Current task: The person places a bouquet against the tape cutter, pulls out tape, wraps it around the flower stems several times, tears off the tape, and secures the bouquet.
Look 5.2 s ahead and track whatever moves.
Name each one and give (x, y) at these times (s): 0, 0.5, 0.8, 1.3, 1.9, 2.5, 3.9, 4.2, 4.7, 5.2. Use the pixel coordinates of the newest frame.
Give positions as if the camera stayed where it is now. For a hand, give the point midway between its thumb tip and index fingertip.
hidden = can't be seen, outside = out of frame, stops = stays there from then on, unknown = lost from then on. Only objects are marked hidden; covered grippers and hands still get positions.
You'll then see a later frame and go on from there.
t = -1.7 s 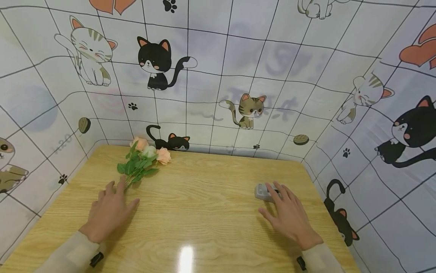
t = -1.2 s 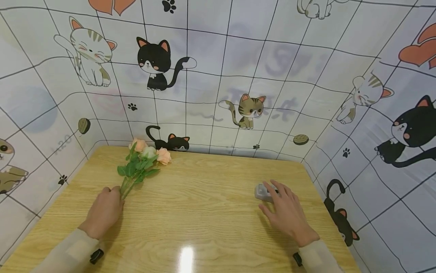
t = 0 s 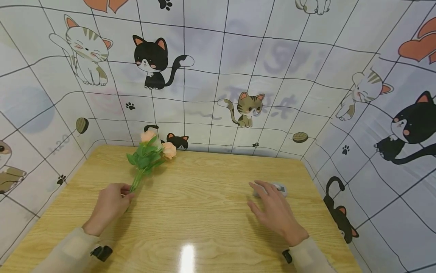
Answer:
bouquet of peach roses: (147, 158) (163, 155) (178, 158) (203, 163) (219, 162) (229, 161) (229, 165) stops
gray tape dispenser: (277, 189) (277, 189) (277, 189) (277, 189) (277, 189) (277, 189) (263, 192) (262, 193) (260, 190) (261, 190)
left hand: (135, 192) (153, 191) (168, 194) (192, 198) (211, 196) (223, 192) (229, 197) (230, 190) (256, 189) (257, 187)
right hand: (251, 193) (245, 194) (242, 196) (237, 198) (236, 199) (252, 193) (260, 191) stops

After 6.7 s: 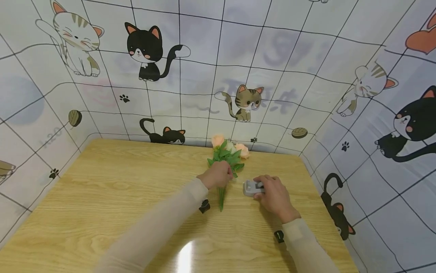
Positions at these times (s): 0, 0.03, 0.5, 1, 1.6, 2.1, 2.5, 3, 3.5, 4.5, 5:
left hand: (233, 179) (231, 178) (217, 179) (213, 177) (219, 181) (218, 182) (228, 188) (223, 190) (226, 187) (228, 186) (230, 186)
right hand: (257, 188) (257, 188) (257, 188) (258, 188) (258, 188) (257, 188) (258, 188) (257, 188) (258, 188) (227, 199) (226, 201)

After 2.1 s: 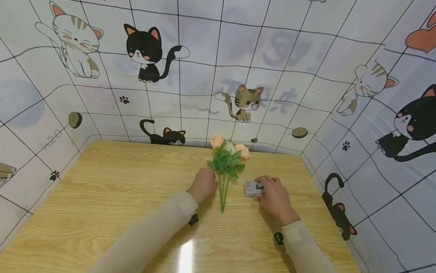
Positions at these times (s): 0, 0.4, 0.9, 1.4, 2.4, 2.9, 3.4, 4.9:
left hand: (218, 183) (228, 189) (224, 190) (226, 188) (229, 187) (231, 186) (231, 186) (235, 182)
right hand: (258, 189) (258, 188) (258, 188) (258, 189) (228, 200) (226, 202) (226, 203) (230, 199)

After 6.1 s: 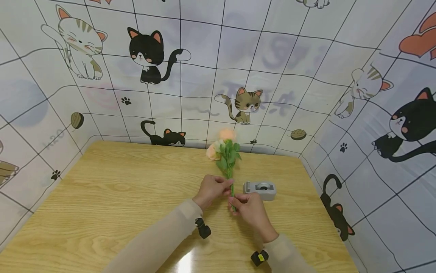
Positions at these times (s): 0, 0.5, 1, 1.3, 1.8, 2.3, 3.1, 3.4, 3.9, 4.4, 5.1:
bouquet of peach roses: (228, 159) (230, 158) (232, 159) (232, 159) (233, 162) (234, 162) (236, 160) stops
left hand: (235, 183) (238, 183) (239, 184) (240, 183) (240, 184) (239, 184) (243, 184) (243, 184) (244, 183) (244, 184) (248, 185)
right hand: (232, 201) (233, 199) (233, 198) (235, 198) (237, 199) (236, 201) (237, 202) (239, 200) (240, 200) (241, 200) (245, 203)

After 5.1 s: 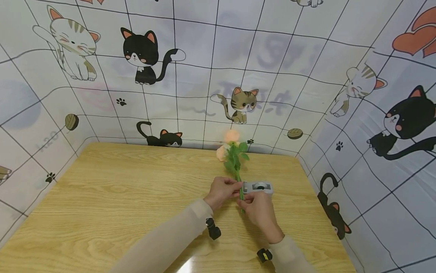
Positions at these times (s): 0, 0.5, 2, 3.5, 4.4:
bouquet of peach roses: (234, 159) (236, 159) (239, 165) (233, 162) (214, 163)
left hand: (244, 185) (244, 185) (244, 187) (238, 184) (219, 189)
right hand: (241, 203) (240, 202) (240, 203) (234, 203) (216, 209)

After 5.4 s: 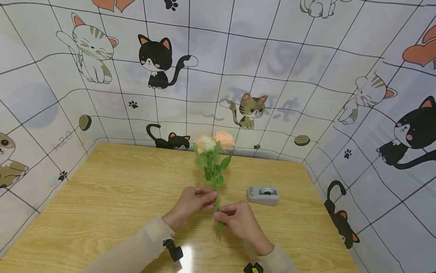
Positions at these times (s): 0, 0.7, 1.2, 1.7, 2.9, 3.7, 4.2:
bouquet of peach roses: (213, 167) (214, 166) (214, 165) (213, 167) (216, 168) (255, 165) (281, 166)
left hand: (218, 194) (221, 194) (221, 194) (219, 195) (215, 196) (180, 186) (165, 183)
right hand: (216, 215) (217, 216) (218, 216) (216, 212) (225, 214) (264, 207) (291, 206)

